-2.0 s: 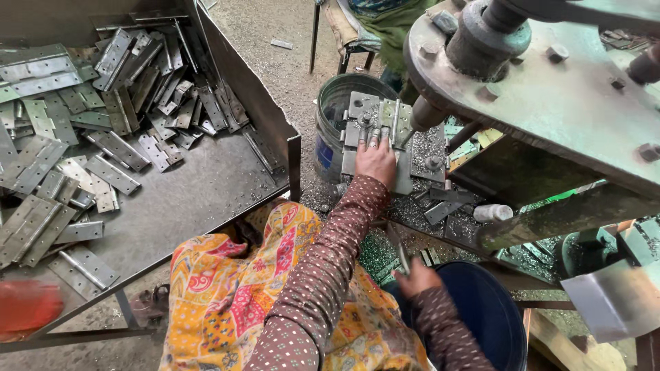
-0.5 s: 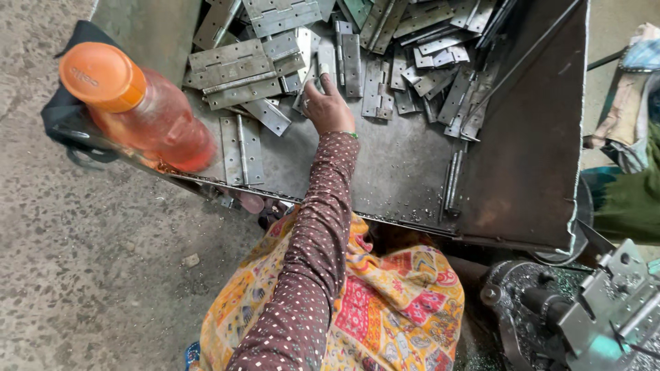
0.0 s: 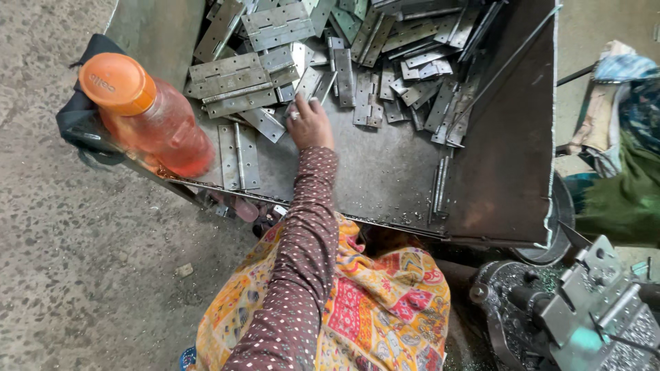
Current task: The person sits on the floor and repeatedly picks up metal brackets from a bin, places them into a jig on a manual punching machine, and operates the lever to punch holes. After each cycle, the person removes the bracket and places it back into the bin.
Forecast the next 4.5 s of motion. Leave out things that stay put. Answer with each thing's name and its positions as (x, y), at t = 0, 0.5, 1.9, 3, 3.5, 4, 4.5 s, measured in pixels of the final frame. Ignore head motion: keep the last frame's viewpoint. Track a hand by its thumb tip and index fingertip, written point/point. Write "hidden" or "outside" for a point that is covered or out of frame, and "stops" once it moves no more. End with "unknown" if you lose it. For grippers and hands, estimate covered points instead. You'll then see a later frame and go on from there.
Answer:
steel hinge: (323, 88) (347, 158) (334, 207) outside outside outside outside
metal machine lever handle: (499, 338) (499, 338) outside outside stops
left hand: (313, 108)/(311, 102) (321, 167)/(320, 154) (328, 206)/(323, 193) outside outside outside outside

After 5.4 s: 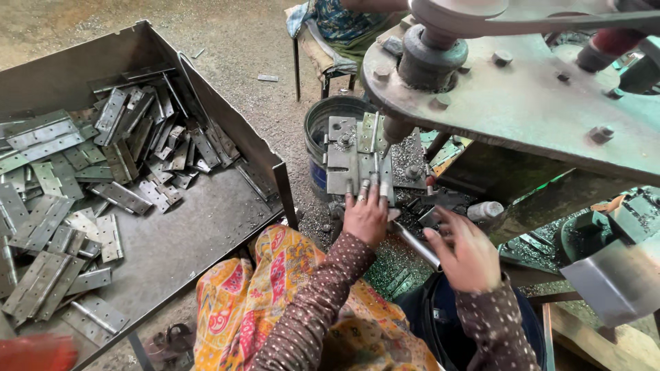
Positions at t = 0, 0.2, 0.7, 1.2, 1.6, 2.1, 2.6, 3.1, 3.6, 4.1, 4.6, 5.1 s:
steel hinge: (375, 176) (378, 174) (380, 176) (379, 160) (382, 152) (379, 145) (378, 131) (385, 192) (361, 177) (376, 182) (377, 174) (383, 172)
metal machine lever handle: (417, 245) (403, 233) (400, 272) (404, 263) (409, 247) (403, 259) (398, 265) (410, 247) (410, 247) (410, 247) (400, 259) (410, 250)
left hand: (383, 207)/(379, 192) (383, 209)/(373, 194) (377, 202)/(374, 197) (380, 183)/(376, 179) (380, 182)/(376, 178) (379, 179)/(377, 177) (374, 166)/(371, 165) (379, 213)/(378, 199) (385, 182)/(383, 174) (371, 206)/(367, 194) (377, 196)/(371, 187) (380, 193)/(375, 181)
right hand: (427, 231)/(438, 208) (394, 242)/(410, 224) (396, 285)/(408, 278) (397, 279)/(413, 269) (404, 269)/(424, 263) (398, 278)/(418, 267) (392, 282)/(407, 274) (416, 233)/(434, 220) (416, 235)/(434, 222) (415, 237)/(428, 226) (396, 274)/(413, 254) (403, 271)/(422, 257)

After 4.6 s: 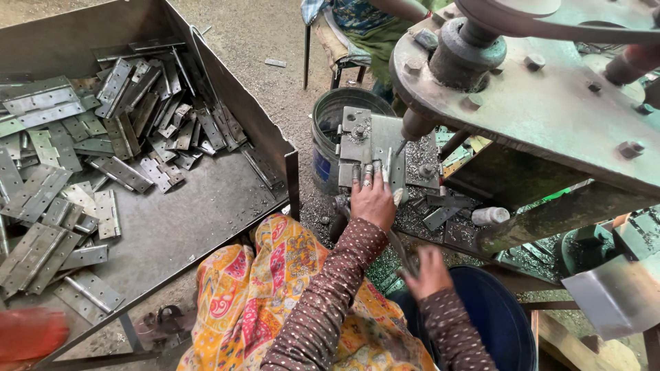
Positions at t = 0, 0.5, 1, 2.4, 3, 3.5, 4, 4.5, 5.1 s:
steel hinge: (388, 170) (394, 168) (393, 154) (390, 128) stops
steel hinge: (161, 172) (161, 172) (161, 172) (161, 172) (161, 172) (170, 167) (183, 188) (285, 191) (395, 184)
metal machine lever handle: (404, 258) (414, 249) (402, 259) (417, 254) (423, 225) (424, 225) (426, 225) (408, 232) (412, 238)
left hand: (388, 192)/(382, 183) (391, 189)/(387, 177) (392, 178)/(385, 169) (381, 177)/(377, 168) (227, 177)/(209, 171) (183, 166)/(170, 158) (190, 201)/(184, 191) (270, 205)/(264, 187) (389, 214)/(387, 202)
right hand: (398, 272)/(417, 253) (405, 269)/(425, 257) (398, 278)/(413, 269) (409, 264)/(418, 249) (418, 239)/(435, 229) unknown

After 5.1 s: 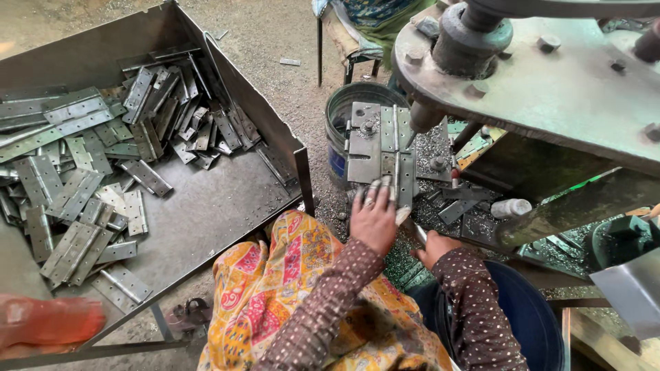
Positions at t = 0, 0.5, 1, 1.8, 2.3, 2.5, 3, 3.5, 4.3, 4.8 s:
steel hinge: (397, 178) (399, 167) (396, 169) (401, 146) (397, 141) (397, 143) (398, 117) (399, 182) (376, 163) (398, 168)
metal machine lever handle: (419, 234) (415, 254) (412, 264) (417, 254) (410, 257) (415, 254) (410, 251) (426, 247) stops
left hand: (392, 210)/(390, 198) (395, 195)/(393, 188) (393, 195)/(391, 190) (396, 177)/(394, 170) (396, 167)/(395, 159) (395, 172)/(396, 165) (395, 157)/(392, 157) (394, 205)/(394, 190) (375, 176)/(366, 166) (395, 191)/(390, 181)
right hand: (413, 254)/(433, 247) (411, 272)/(428, 265) (411, 273)/(424, 265) (412, 272)/(426, 264) (407, 271)/(422, 263) (409, 272)/(427, 260) (405, 273)/(422, 263) (432, 230)/(450, 219) (436, 231)/(453, 221) (427, 240)/(446, 229)

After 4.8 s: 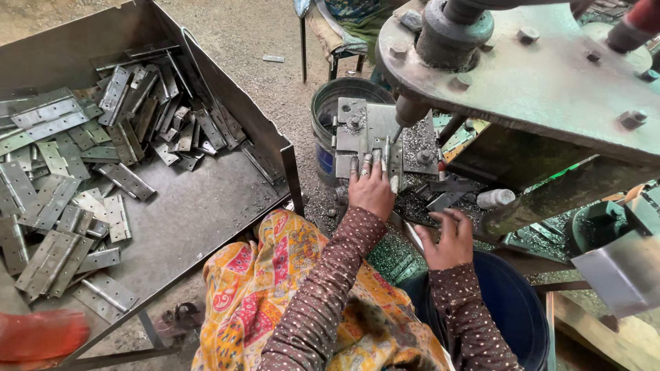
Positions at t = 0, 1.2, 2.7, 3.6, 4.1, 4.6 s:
steel hinge: (386, 161) (384, 149) (384, 121) (387, 115) stops
steel hinge: (127, 180) (127, 180) (127, 180) (127, 180) (119, 175) (141, 188)
metal machine lever handle: (416, 238) (410, 227) (399, 252) hidden hidden (423, 223)
left hand: (383, 184)/(378, 174) (384, 172)/(379, 169) (380, 150)/(381, 144) (185, 192)/(173, 186) (148, 189)/(126, 185) (143, 201)/(138, 199)
right hand: (417, 231)/(434, 220) (404, 250)/(422, 240) (398, 268)/(414, 256) unknown

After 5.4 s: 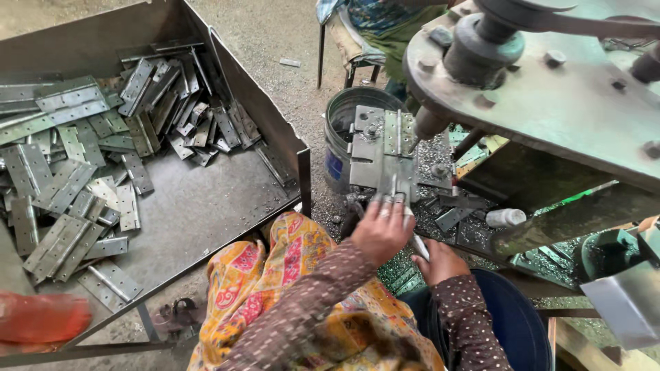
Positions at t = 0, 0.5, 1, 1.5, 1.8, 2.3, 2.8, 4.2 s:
steel hinge: (393, 200) (400, 172) (396, 169) (400, 161) (400, 144) (399, 136) (402, 138) (400, 175)
metal machine lever handle: (420, 246) (417, 249) (417, 251) (410, 265) (414, 253) (419, 246) (419, 255) (424, 249)
left hand: (399, 217)/(399, 205) (395, 199)/(392, 194) (395, 191)/(393, 182) (396, 189)/(393, 186) (400, 176)/(397, 171) (395, 172)/(393, 169) (395, 171)/(393, 167) (402, 196)/(392, 183)
right hand: (414, 257)/(428, 242) (414, 264)/(427, 252) (412, 268)/(429, 260) (406, 281)/(422, 269) (407, 272)/(425, 265) (409, 267)/(431, 260) (413, 265)/(430, 257) (430, 240)/(442, 232)

